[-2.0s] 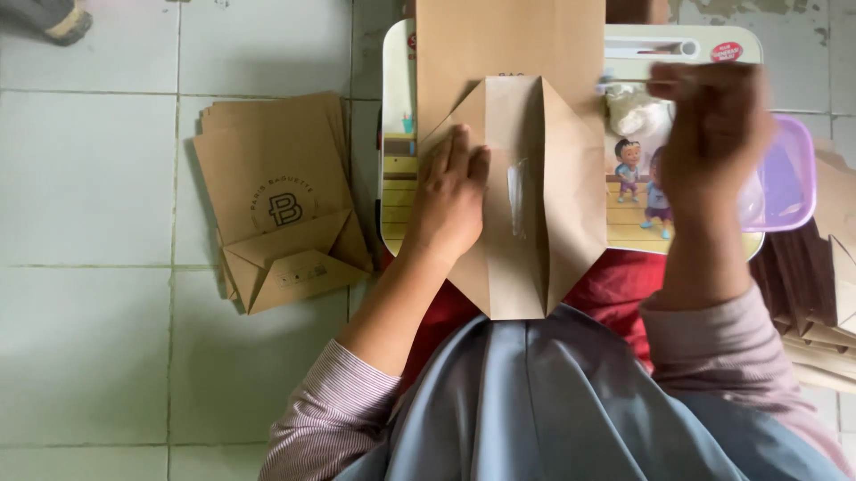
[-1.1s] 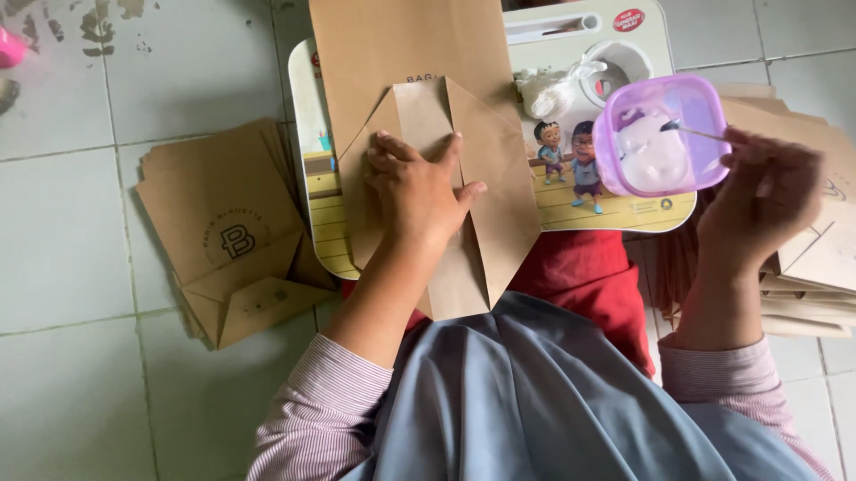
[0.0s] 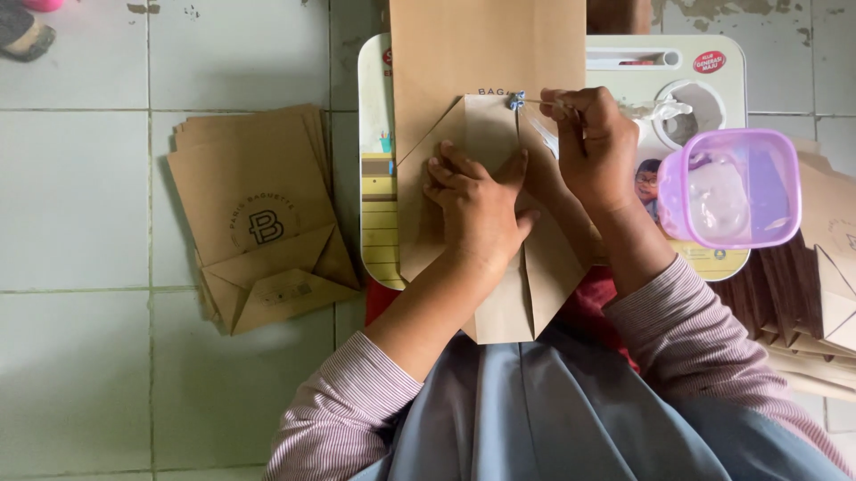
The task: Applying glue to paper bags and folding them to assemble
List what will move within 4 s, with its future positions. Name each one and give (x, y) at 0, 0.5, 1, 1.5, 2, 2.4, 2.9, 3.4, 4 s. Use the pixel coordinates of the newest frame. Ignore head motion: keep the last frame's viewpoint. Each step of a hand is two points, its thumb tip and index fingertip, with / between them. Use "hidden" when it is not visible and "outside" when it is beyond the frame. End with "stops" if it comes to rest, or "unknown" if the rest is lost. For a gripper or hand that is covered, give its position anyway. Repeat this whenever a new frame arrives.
thin glue brush with blue tip: (550, 102) (590, 141) (579, 132) (533, 103) (517, 102) (548, 104) (452, 144) (481, 118) (475, 117)
left hand: (531, 217)/(525, 153) (532, 219)/(518, 159) (537, 212)/(520, 148) (531, 214)/(520, 149) (533, 214)/(519, 148) (524, 212)/(505, 152) (496, 224)/(483, 185) stops
right hand: (561, 104)/(560, 103) (603, 138)/(600, 140) (600, 123)/(591, 124) (540, 79)/(538, 78) (527, 103)/(537, 100) (568, 69)/(563, 75) (453, 149)/(449, 147) (492, 119)/(490, 118) (488, 124)/(483, 121)

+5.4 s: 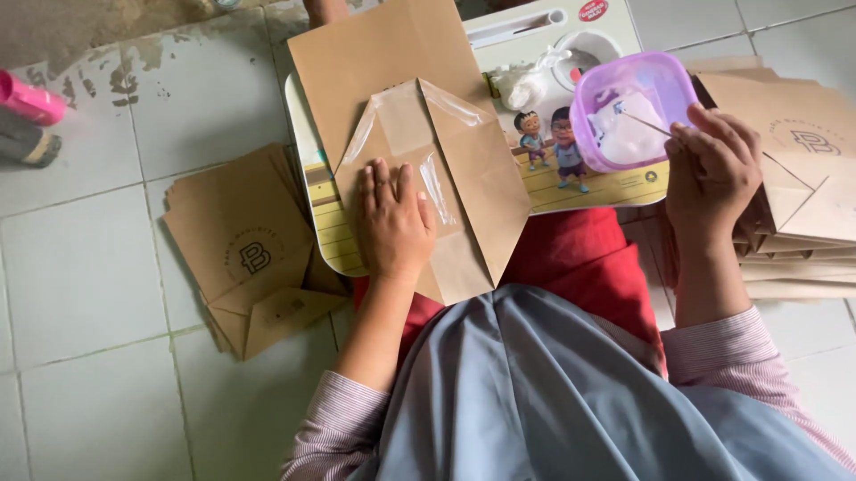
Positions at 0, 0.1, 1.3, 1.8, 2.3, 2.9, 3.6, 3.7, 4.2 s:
brown paper bag: (411, 131) (411, 131) (405, 131) (405, 130) (388, 127) (383, 115) stops
thin glue brush with blue tip: (657, 128) (654, 127) (641, 131) (641, 131) (643, 118) (536, 188) (540, 170) (541, 163) (530, 217)
left hand: (418, 194)/(405, 167) (419, 196)/(405, 167) (395, 198)/(399, 180) (396, 199)/(399, 184) (394, 201)/(391, 181) (398, 182)/(390, 169) (394, 177)/(391, 163) stops
right hand: (671, 133)/(675, 129) (671, 136)/(671, 130) (585, 211)/(574, 199) (616, 219)/(604, 214) (672, 127)/(660, 118) (556, 199)/(549, 194) (558, 183)/(546, 175) (558, 178)/(547, 170) (558, 231)/(540, 223)

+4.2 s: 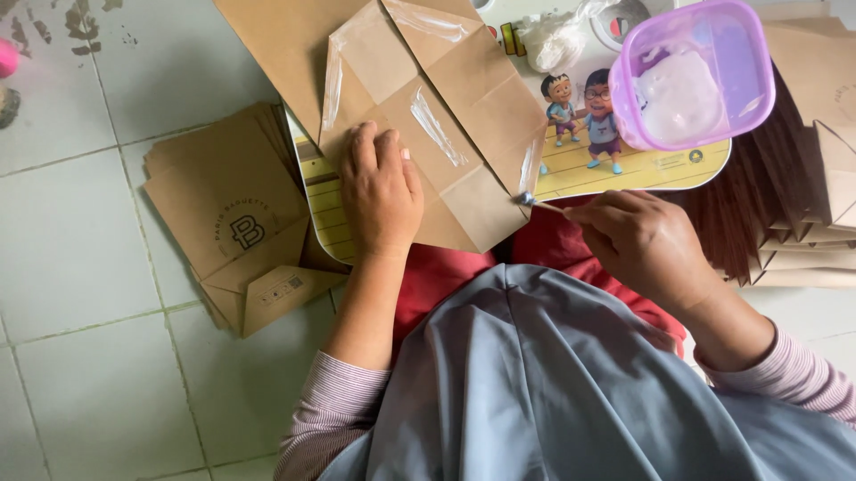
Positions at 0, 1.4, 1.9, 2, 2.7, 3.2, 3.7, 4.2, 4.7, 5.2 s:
thin glue brush with blue tip: (558, 208) (556, 195) (578, 163) (580, 151) (549, 226) (530, 231) (518, 243) (478, 242) (414, 232) (515, 251)
left hand: (398, 152)/(395, 136) (403, 148)/(394, 133) (402, 148)/(393, 133) (402, 147)/(393, 133) (401, 149)/(392, 136) (398, 146)/(392, 135) (399, 143)/(390, 129) (380, 151)/(386, 128) (375, 148)/(380, 123) (367, 152)/(381, 128)
right hand: (587, 222)/(566, 213) (581, 185)/(579, 191) (596, 171)/(590, 170) (599, 161)/(591, 158) (573, 219)/(568, 223) (553, 228)/(540, 230) (541, 246)/(524, 242) (526, 235)/(487, 236) (440, 228)/(418, 230) (530, 259)/(528, 255)

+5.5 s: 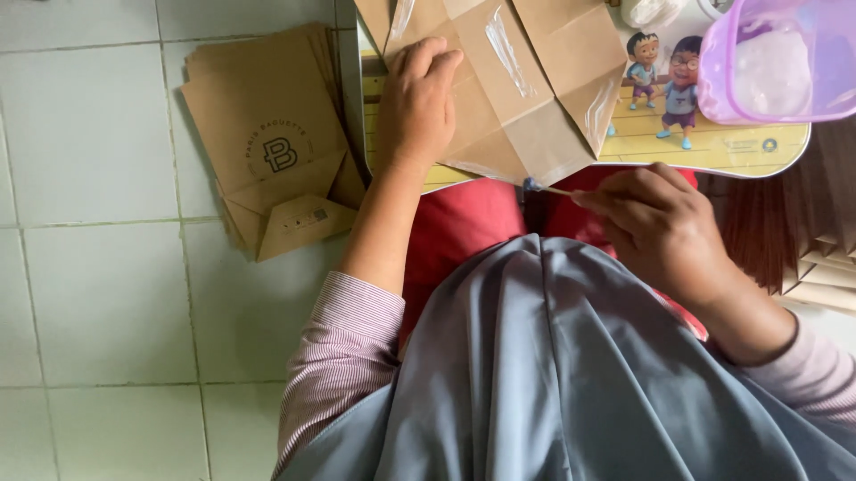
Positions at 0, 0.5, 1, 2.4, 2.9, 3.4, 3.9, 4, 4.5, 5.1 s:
thin glue brush with blue tip: (566, 194) (477, 161) (591, 214) (539, 76) (528, 24) (522, 25) (533, 44) (556, 70) outside outside
right hand: (604, 200)/(574, 196) (501, 169)/(483, 163) (617, 224)/(598, 222) (555, 72)/(567, 82) (559, 7)/(531, 16) outside/(528, 12) (567, 9)/(540, 34) (582, 10)/(552, 35) outside outside

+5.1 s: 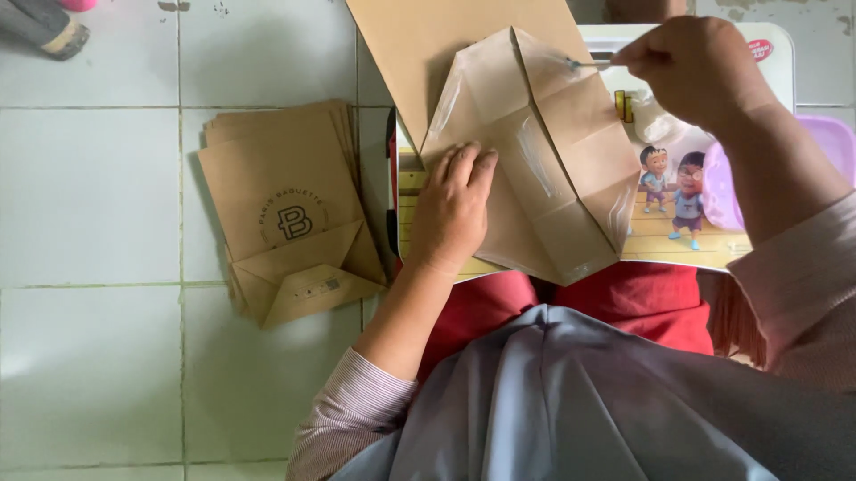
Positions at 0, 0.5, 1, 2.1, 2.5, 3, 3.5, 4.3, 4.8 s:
brown paper bag: (499, 107) (499, 107) (499, 107) (503, 100) (518, 114) (508, 109) (515, 121) (511, 121) (518, 126)
thin glue brush with blue tip: (603, 63) (587, 76) (598, 70) (798, 206) stops
crumpled white cloth: (653, 120) (653, 120) (653, 120) (653, 120) (653, 120) (653, 120) (641, 93) (574, 128) (485, 172)
left hand: (477, 178)/(491, 154) (478, 176)/(492, 153) (478, 176)/(492, 153) (476, 172)/(422, 104) (490, 196)/(486, 164) (520, 221)/(512, 168) (521, 230)/(521, 179) (521, 234)/(504, 165) (474, 184)/(442, 106)
right hand: (631, 62)/(617, 57) (613, 74)/(599, 68) (625, 68)/(613, 65) (820, 211)/(852, 198) (638, 156)/(633, 139) (559, 156)/(551, 130) (636, 104)/(640, 78) (585, 144)/(570, 137) (499, 175)/(483, 174)

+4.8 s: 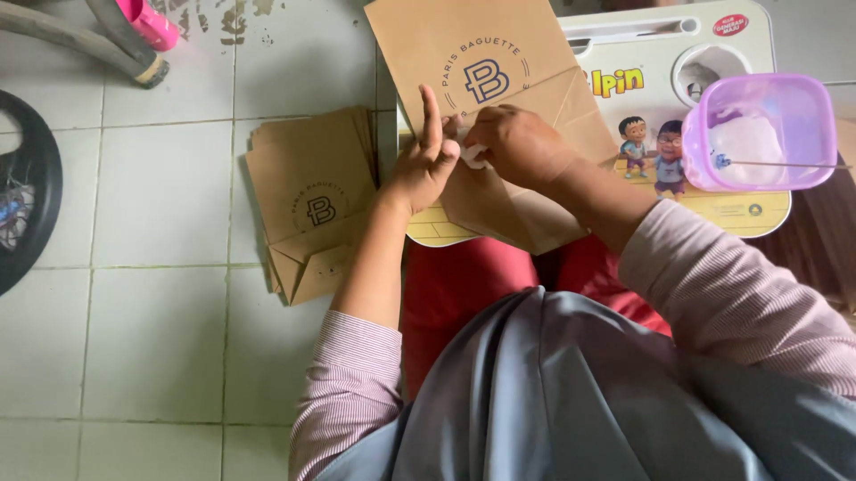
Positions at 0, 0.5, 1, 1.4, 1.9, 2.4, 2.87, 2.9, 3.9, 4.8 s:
brown paper bag: (496, 100) (494, 98) (497, 101) (497, 88) (492, 82) stops
crumpled white cloth: (469, 143) (516, 172) (545, 261) (498, 190) (469, 169) (588, 139) (530, 122) (524, 120) (531, 143) (467, 200)
left hand: (450, 145)/(429, 87) (483, 174)/(448, 93) (469, 136)/(459, 90) (478, 142)/(455, 91) (494, 204)/(460, 111) (508, 207)/(495, 131) (508, 210)/(497, 143) (508, 209)/(497, 143) (492, 198)/(452, 114) (469, 171)/(440, 108)
right hand: (485, 148)/(471, 148) (531, 156)/(514, 149) (554, 265)/(542, 254) (506, 196)/(500, 179) (472, 188)/(479, 173) (596, 150)/(594, 139) (535, 138)/(529, 120) (533, 131)/(522, 117) (527, 169)/(525, 145) (466, 209)/(468, 188)

